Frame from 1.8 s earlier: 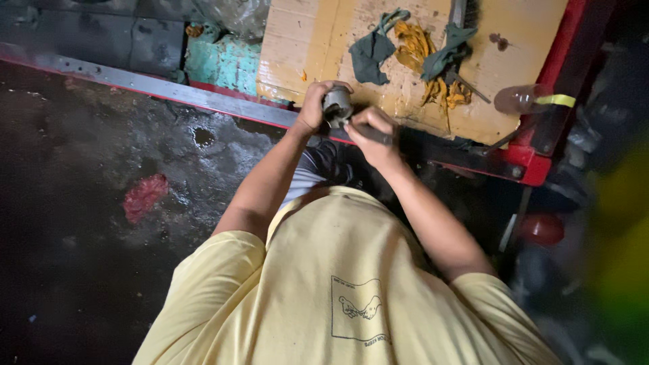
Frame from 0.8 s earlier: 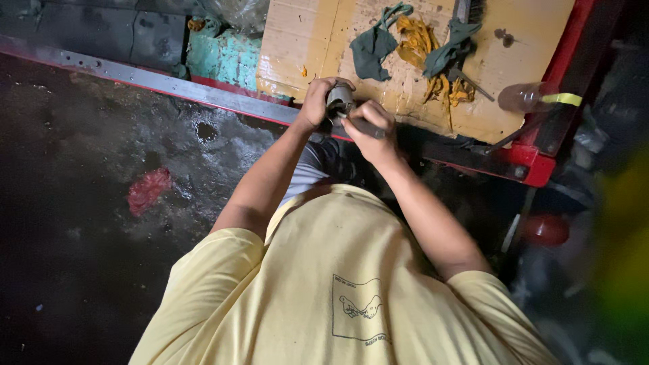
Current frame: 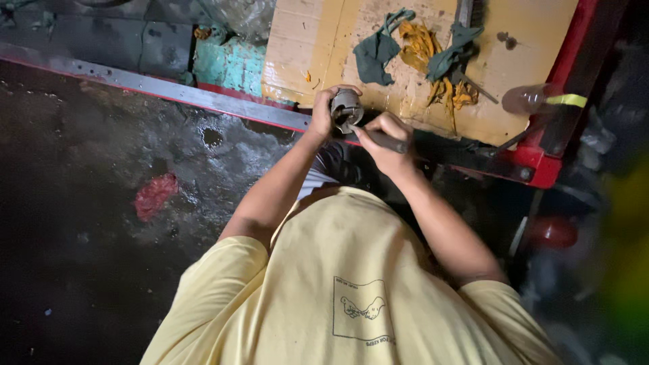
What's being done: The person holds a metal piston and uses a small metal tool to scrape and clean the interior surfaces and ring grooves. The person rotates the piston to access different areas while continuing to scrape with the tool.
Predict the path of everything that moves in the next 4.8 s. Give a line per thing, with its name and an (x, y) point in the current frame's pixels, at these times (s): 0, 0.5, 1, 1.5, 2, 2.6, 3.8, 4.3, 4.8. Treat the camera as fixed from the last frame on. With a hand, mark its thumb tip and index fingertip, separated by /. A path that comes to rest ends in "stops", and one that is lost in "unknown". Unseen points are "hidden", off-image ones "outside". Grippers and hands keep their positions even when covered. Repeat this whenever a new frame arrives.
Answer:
gray metal piston: (346, 108) (355, 113) (355, 116) (375, 126) (363, 125) (360, 113) (367, 116) (358, 95) (292, 131)
metal scraper with round handle: (380, 139) (383, 137) (387, 149) (414, 171) (410, 178) (408, 164) (410, 165) (434, 161) (348, 160)
left hand: (337, 77)/(368, 82) (345, 84)/(375, 87) (343, 86)/(373, 89) (357, 96)/(393, 101) (339, 98)/(380, 102) (332, 91)/(370, 87) (356, 83)/(388, 96) (339, 66)/(377, 54) (268, 106)/(292, 105)
right hand: (346, 116)/(362, 119) (359, 123)/(374, 126) (359, 131)/(371, 137) (389, 157)/(407, 160) (379, 162)/(400, 167) (380, 147)/(400, 154) (384, 151)/(403, 154) (402, 153)/(419, 148) (322, 156)/(332, 146)

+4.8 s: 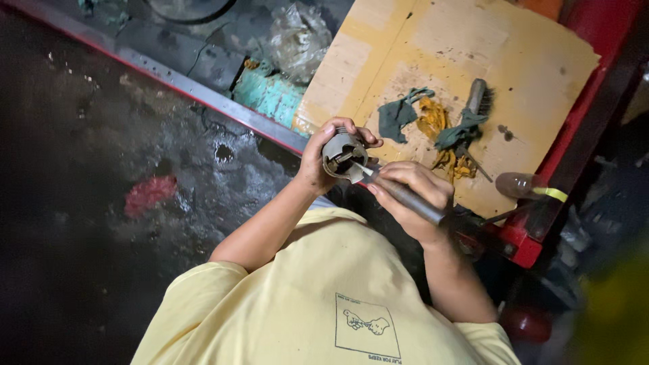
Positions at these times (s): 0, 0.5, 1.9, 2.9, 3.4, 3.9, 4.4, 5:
gray metal piston: (345, 155) (330, 160) (325, 156) (347, 169) (342, 163) (349, 165) (345, 167) (353, 172)
metal scraper with round handle: (401, 194) (389, 186) (396, 187) (414, 207) (401, 214) (378, 210) (372, 221) (369, 219)
left hand: (330, 126)/(352, 131) (309, 139)/(337, 133) (311, 134)/(335, 138) (337, 145)/(356, 146) (331, 145)/(353, 145) (337, 147)/(357, 147) (335, 153)/(354, 149) (340, 149)/(356, 149)
right hand: (375, 184)/(389, 176) (366, 181)/(378, 174) (378, 186)/(388, 176) (399, 204)/(411, 196) (383, 212)/(393, 202) (360, 200)/(373, 200) (358, 209)/(362, 205) (359, 213)/(360, 208)

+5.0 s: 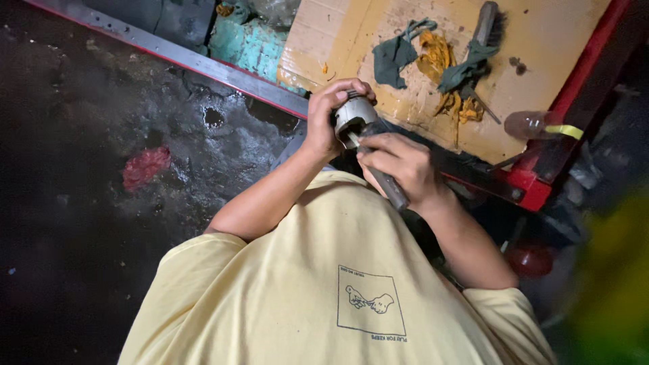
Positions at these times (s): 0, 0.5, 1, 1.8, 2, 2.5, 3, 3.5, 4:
gray metal piston: (355, 118) (347, 115) (340, 114) (334, 103) (335, 102) (322, 102) (307, 86) (310, 77) (341, 68)
metal scraper with round handle: (380, 175) (385, 166) (385, 156) (365, 166) (361, 154) (351, 151) (346, 146) (355, 145) (382, 128)
left hand: (335, 90)/(356, 87) (338, 84)/(361, 91) (331, 83)/(354, 89) (325, 71)/(347, 77) (327, 74)/(350, 79) (312, 71)/(334, 77) (292, 56)/(320, 60) (292, 48)/(321, 51) (324, 39)/(353, 41)
right hand: (366, 169)/(367, 162) (371, 163)/(369, 155) (364, 156)/(366, 149) (354, 161)/(352, 155) (353, 155)/(349, 147) (336, 149)/(334, 142) (327, 135)/(331, 133) (333, 133)/(341, 131) (363, 123)/(373, 118)

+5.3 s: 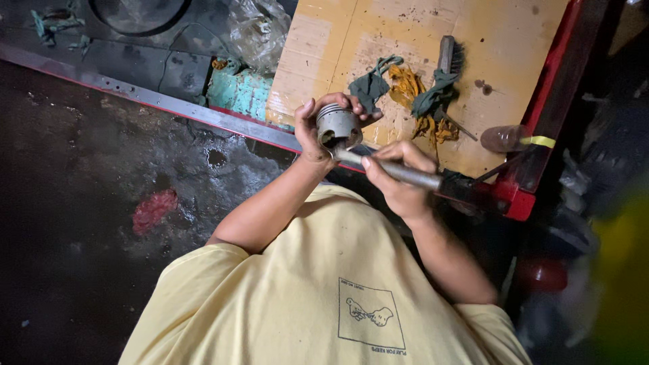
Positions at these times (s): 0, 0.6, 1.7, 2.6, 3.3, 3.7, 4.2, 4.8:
gray metal piston: (339, 128) (326, 127) (292, 128) (260, 133) (265, 133) (269, 138) (272, 131) (288, 144)
metal scraper with round handle: (390, 169) (380, 170) (322, 171) (285, 181) (280, 197) (287, 187) (294, 187) (295, 196)
left hand: (311, 102)/(346, 108) (298, 100)/(332, 106) (266, 100)/(295, 105) (241, 103)/(269, 115) (248, 102)/(277, 115) (247, 105)/(276, 117) (249, 100)/(280, 111) (272, 116)/(295, 126)
right hand: (367, 155)/(381, 158) (356, 155)/(370, 158) (305, 164)/(318, 163) (271, 180)/(269, 173) (267, 189)/(262, 183) (275, 187)/(273, 180) (279, 185)/(280, 181) (285, 191)/(285, 186)

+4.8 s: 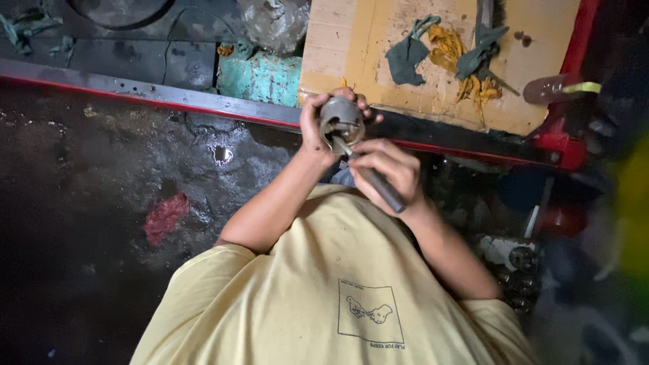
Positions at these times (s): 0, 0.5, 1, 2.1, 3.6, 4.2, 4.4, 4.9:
gray metal piston: (342, 122) (342, 125) (339, 127) (338, 120) (361, 128) (400, 135) stops
metal scraper with round handle: (370, 175) (375, 179) (368, 179) (369, 171) (399, 174) (455, 176) (456, 176) (468, 170)
left hand: (321, 93)/(349, 100) (322, 95)/(350, 101) (323, 99)/(348, 103) (318, 88)/(346, 98) (348, 92)/(374, 107) (390, 98)/(415, 114) stops
right hand: (356, 172)/(359, 167) (359, 175)/(362, 170) (349, 170)/(351, 166) (349, 168)/(355, 166) (378, 175)/(380, 166) (432, 176)/(438, 173) (435, 175)/(441, 170) (442, 166)/(448, 162)

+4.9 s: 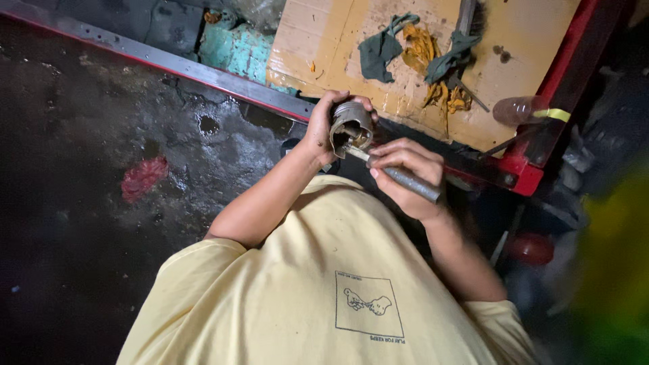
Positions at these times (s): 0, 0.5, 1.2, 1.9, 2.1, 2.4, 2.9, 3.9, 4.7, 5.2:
gray metal piston: (351, 127) (366, 129) (364, 122) (372, 130) (369, 133) (363, 135) (358, 135) (353, 137) (342, 143) (341, 140)
metal scraper with round handle: (396, 174) (401, 172) (407, 163) (413, 178) (407, 177) (399, 184) (391, 181) (380, 199) (376, 205) (373, 195)
left hand: (344, 91)/(368, 108) (363, 92)/(384, 112) (358, 87)/(382, 104) (370, 96)/(392, 116) (366, 97)/(387, 117) (357, 95)/(381, 116) (350, 99)/(372, 116) (342, 99)/(363, 117) (332, 107)/(353, 123) (328, 102)/(348, 117)
right hand: (372, 166)/(376, 162) (382, 166)/(392, 159) (381, 159)/(399, 152) (386, 164)/(407, 164) (382, 165)/(403, 166) (374, 171)/(394, 171) (367, 174)/(387, 173) (358, 188)/(375, 190) (352, 191)/(369, 193) (352, 185)/(369, 186)

